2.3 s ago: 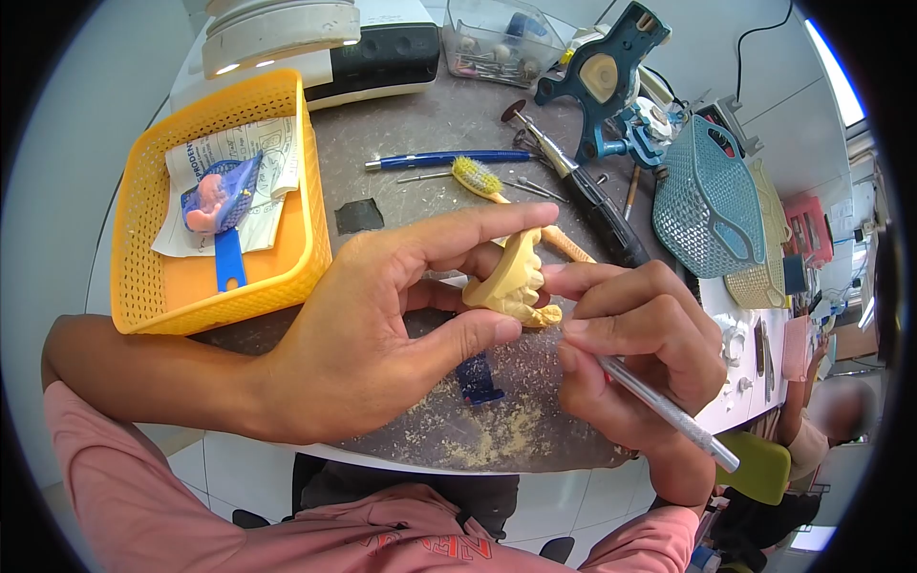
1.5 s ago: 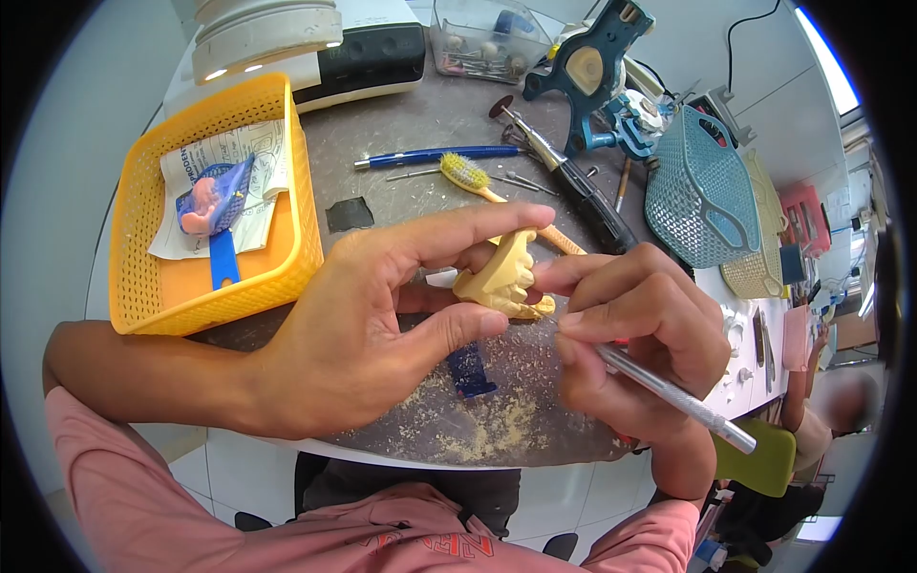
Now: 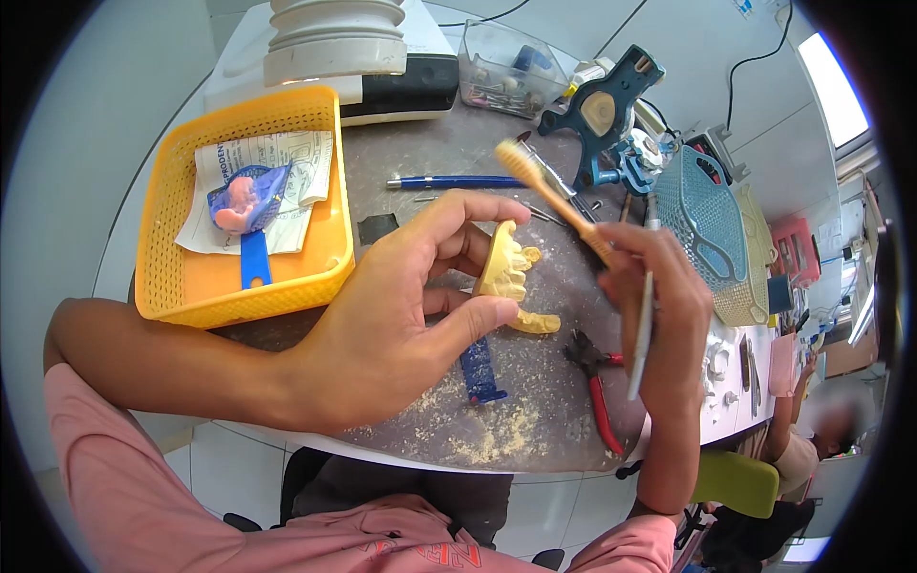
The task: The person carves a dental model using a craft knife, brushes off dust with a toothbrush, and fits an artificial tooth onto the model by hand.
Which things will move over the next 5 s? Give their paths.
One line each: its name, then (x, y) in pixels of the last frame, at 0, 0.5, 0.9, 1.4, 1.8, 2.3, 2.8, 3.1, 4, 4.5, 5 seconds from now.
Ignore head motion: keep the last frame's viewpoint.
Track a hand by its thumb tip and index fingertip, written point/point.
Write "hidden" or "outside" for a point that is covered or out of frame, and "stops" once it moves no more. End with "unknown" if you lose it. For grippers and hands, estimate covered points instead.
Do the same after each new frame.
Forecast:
yellow plaster dental model: (504, 264) (499, 258) (494, 257) (498, 262) (498, 264) (500, 266) (497, 265) (501, 268) (523, 286) (524, 288) (526, 293)
silver craft knife: (646, 301) (688, 322) (670, 323) (642, 344) (612, 306) (620, 318) (653, 294) (633, 338) (647, 380) (642, 384) (642, 392)
orange toothbrush with yellow bristles: (570, 213) (593, 292) (575, 280) (559, 263) stops
left hand: (513, 312)/(520, 220) (512, 305)/(520, 217) (510, 303)/(514, 215) (509, 308)/(515, 219) (510, 311)/(515, 221) (510, 312)/(517, 224) (510, 312)/(518, 223) (508, 313)/(526, 224) (520, 320)/(547, 223) (512, 322)/(544, 232) (512, 326)/(550, 238)
right hand: (606, 267)/(604, 242) (625, 302)/(631, 287) (610, 289)/(620, 274) (583, 269)/(604, 261) (585, 280)/(601, 273) (592, 288)/(606, 285) (648, 258)/(636, 263) (591, 315)/(608, 269) (570, 352)/(584, 325) (558, 350)/(576, 331) (558, 351)/(573, 332)

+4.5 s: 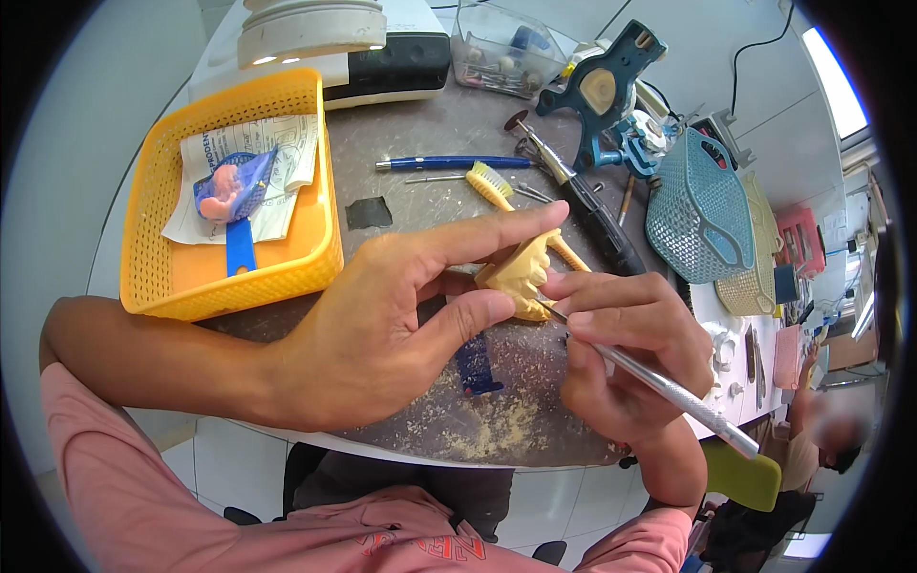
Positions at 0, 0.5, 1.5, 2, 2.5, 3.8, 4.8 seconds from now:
yellow plaster dental model: (520, 272) (522, 278) (520, 274) (519, 274) (518, 271) (516, 272) (496, 241)
silver craft knife: (648, 377) (647, 386) (645, 390) (641, 389) (643, 388) (638, 385) (621, 277)
orange toothbrush with yellow bristles: (559, 246) (559, 246) (559, 246) (559, 246) (559, 246) (559, 246) (567, 220)
left hand: (508, 309)/(542, 213) (507, 313)/(548, 219) (510, 309)/(544, 218) (508, 309)/(543, 218) (516, 311)/(543, 219) (514, 310)/(544, 218) (511, 289)/(510, 195)
right hand: (558, 339)/(576, 318) (557, 340)/(573, 320) (563, 332)/(578, 318) (555, 330)/(570, 315) (565, 329)/(570, 317) (559, 328)/(563, 317) (588, 253)/(587, 223)

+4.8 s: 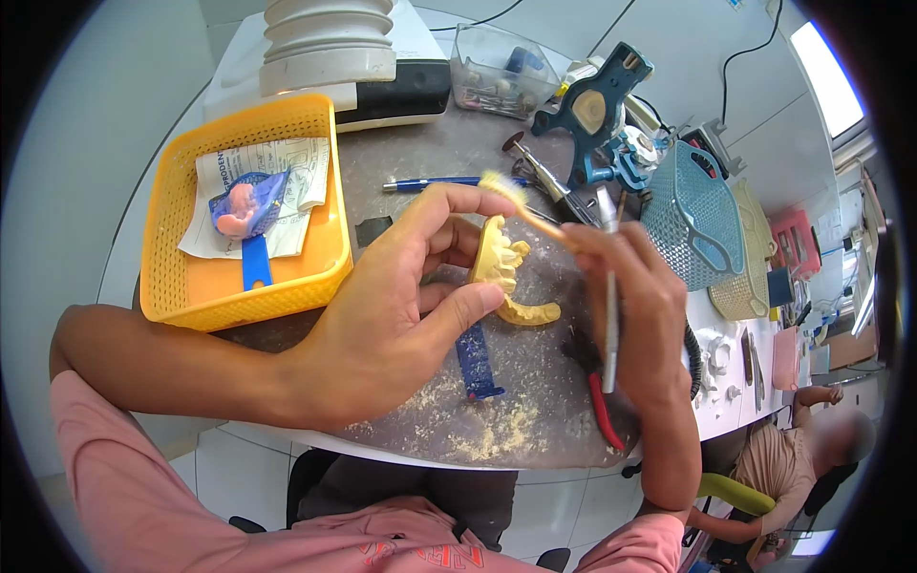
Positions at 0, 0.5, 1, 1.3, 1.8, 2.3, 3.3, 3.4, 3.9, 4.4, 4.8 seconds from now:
yellow plaster dental model: (496, 256) (493, 255) (497, 266) (497, 264) (494, 253) (516, 267) (513, 274) (514, 273) (508, 267) (512, 274) (520, 302)
silver craft knife: (612, 286) (682, 302) (661, 353) (637, 348) (604, 351) (639, 345) (628, 380) (625, 380) (617, 382) (636, 352) (620, 349)
orange toothbrush with yellow bristles: (560, 235) (619, 264) (549, 262) stops
left hand: (509, 299)/(507, 214) (503, 291)/(506, 214) (497, 306)/(517, 226) (498, 301)/(515, 227) (499, 282)/(511, 205) (516, 304)/(523, 226) (513, 318)/(516, 233) (512, 317)/(514, 234) (518, 302)/(513, 224) (510, 303)/(513, 254) (526, 333)/(521, 283)
right hand: (581, 266)/(580, 238) (624, 276)/(622, 260) (605, 268)/(603, 247) (594, 301)/(611, 293) (572, 310)/(592, 308) (571, 318)/(592, 277) (553, 343)/(578, 324) (552, 343)/(576, 324) (550, 334)/(573, 311) (558, 315)/(579, 273) (547, 319)/(566, 275)

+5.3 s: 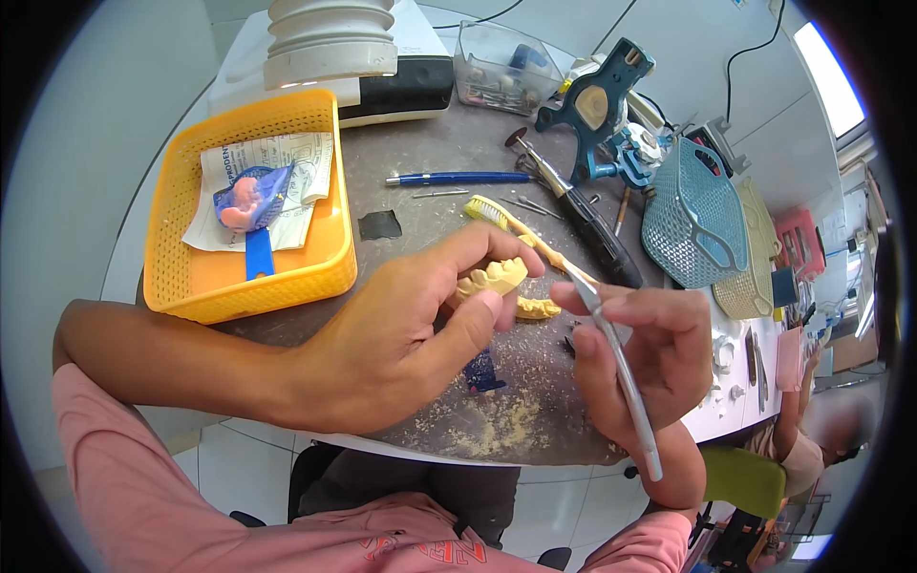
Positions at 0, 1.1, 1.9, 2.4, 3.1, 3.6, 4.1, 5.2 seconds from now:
yellow plaster dental model: (493, 278) (495, 294) (498, 298) (499, 304) stops
silver craft knife: (620, 364) (579, 392) (586, 389) (594, 385) (601, 381) (596, 387) (592, 386) (597, 393)
left hand: (499, 311)/(522, 271) (501, 320)/(528, 281) (509, 327)/(531, 289) (510, 334)/(530, 296) (503, 337)/(534, 310) (510, 334)/(525, 302) (516, 337)/(527, 304) (520, 338)/(521, 305)
right hand: (559, 334)/(594, 301) (523, 345)/(549, 335) (534, 343)/(552, 341) (536, 348)/(553, 344) (541, 362)/(564, 341) (538, 356)/(571, 342) (535, 350)/(565, 341) (537, 356)/(567, 349)

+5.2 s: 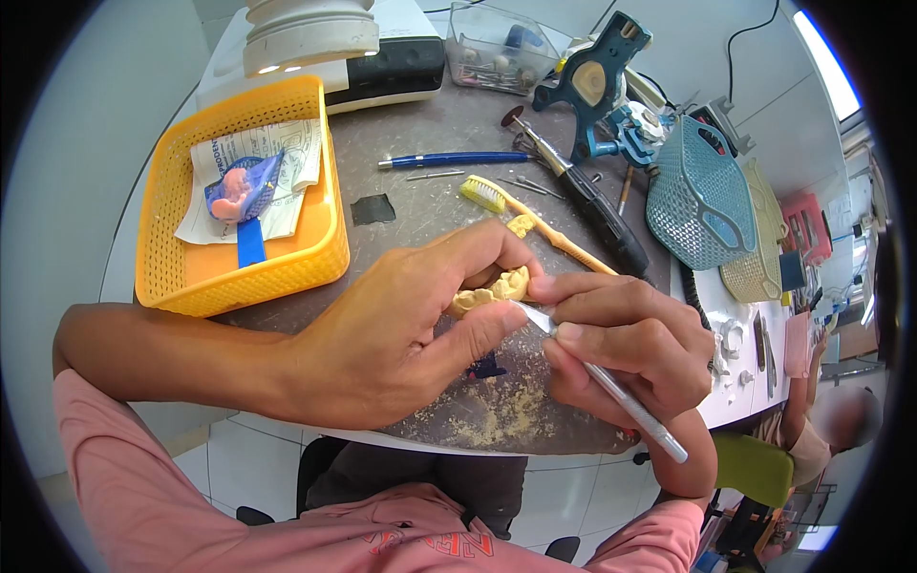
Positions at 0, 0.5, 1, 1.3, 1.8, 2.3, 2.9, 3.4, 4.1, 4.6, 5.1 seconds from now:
yellow plaster dental model: (496, 289) (495, 293) (493, 292) (492, 292) (497, 291) (495, 291) (489, 290) (495, 291) (496, 291) (492, 290) (483, 263)
silver craft knife: (602, 378) (606, 377) (603, 377) (604, 371) (607, 373) (606, 378) (601, 374) (607, 371) (612, 370) (609, 367) (664, 337)
left hand: (518, 320)/(520, 286) (519, 324)/(523, 291) (518, 322)/(519, 295) (512, 320)/(517, 292) (515, 325)/(524, 288) (524, 323)/(523, 288) (511, 315)/(519, 287) (514, 323)/(524, 289) (516, 323)/(521, 288) (514, 319)/(521, 287) (500, 301)/(513, 239)
right hand: (538, 339)/(569, 331) (536, 353)/(569, 331) (535, 348)/(569, 330) (539, 340)/(571, 324) (542, 347)/(573, 324) (537, 351)/(570, 329) (535, 337)/(568, 323) (541, 346)/(570, 327) (544, 342)/(573, 323) (548, 336)/(576, 316) (604, 295)/(634, 270)

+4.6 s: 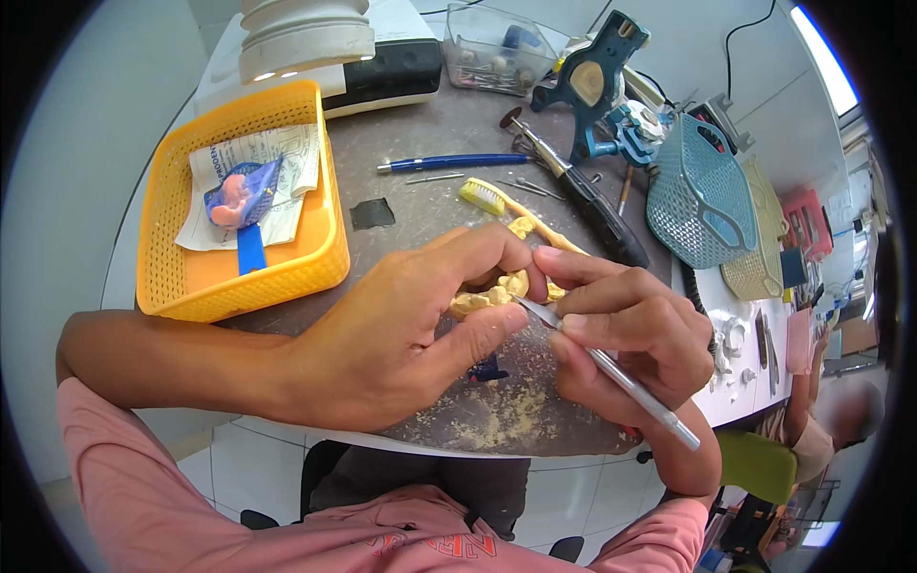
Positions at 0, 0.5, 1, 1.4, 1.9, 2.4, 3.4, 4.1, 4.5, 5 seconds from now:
yellow plaster dental model: (493, 294) (483, 268) (507, 256) (503, 263) (500, 262) (494, 260) (501, 260) (497, 263) (501, 260) (506, 263)
silver craft knife: (610, 370) (665, 339) (608, 363) (596, 369) (595, 362) (602, 363) (600, 359) (597, 357) (602, 363) (600, 375)
left hand: (515, 323)/(521, 291) (501, 305)/(513, 243) (517, 306)/(532, 237) (514, 312)/(529, 242) (516, 313)/(523, 245) (514, 308)/(529, 247) (511, 310)/(529, 244) (511, 311)/(532, 251) (512, 309)/(532, 244) (515, 309)/(528, 244)
right hand: (549, 339)/(577, 320) (605, 297)/(635, 272) (556, 325)/(586, 302) (542, 330)/(570, 304) (536, 317)/(565, 308) (543, 322)/(571, 304) (543, 314)/(567, 297) (543, 320)/(564, 302) (548, 322)/(573, 301) (535, 326)/(577, 312)

